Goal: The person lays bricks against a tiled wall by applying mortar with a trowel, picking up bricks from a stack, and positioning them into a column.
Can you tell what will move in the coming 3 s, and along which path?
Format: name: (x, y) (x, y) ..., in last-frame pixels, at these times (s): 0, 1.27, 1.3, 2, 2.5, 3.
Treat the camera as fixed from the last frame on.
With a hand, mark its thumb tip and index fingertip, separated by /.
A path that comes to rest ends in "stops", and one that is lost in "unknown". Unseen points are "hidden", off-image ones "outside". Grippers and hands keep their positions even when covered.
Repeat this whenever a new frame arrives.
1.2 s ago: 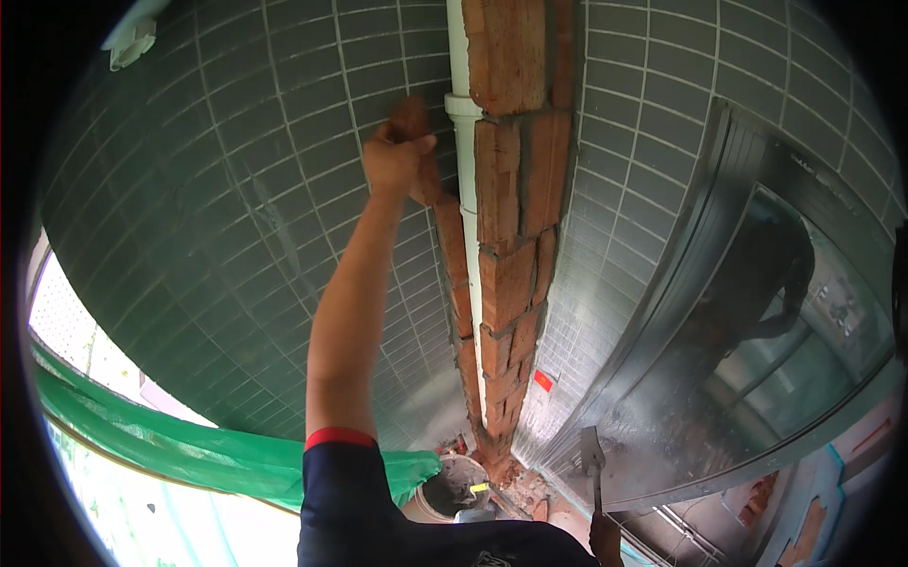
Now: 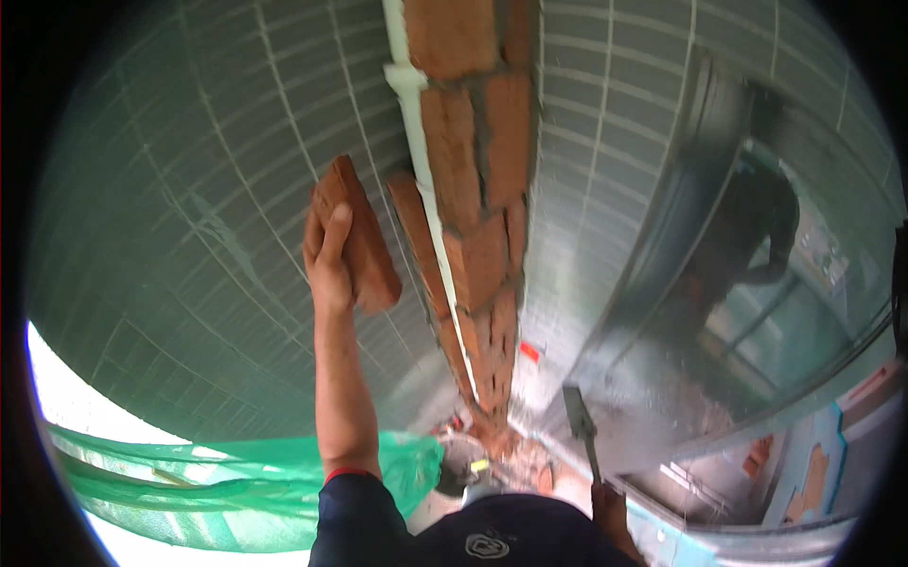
red clay brick: (359, 237) (476, 472) (477, 472) (421, 401) (484, 417) (491, 421)
metal brick trowel: (586, 438) (528, 441) (524, 439) (577, 467) (523, 410) (506, 421)
left hand: (348, 207)/(344, 187) (485, 454)/(495, 453) (485, 454)/(494, 452) (401, 379)/(423, 372) (440, 394)/(481, 387) (450, 406)/(466, 403)
right hand: (593, 490)/(595, 500) (569, 480)/(575, 486) (566, 478)/(571, 485) (593, 499)/(597, 497) (556, 470)/(556, 472) (534, 463)/(540, 465)

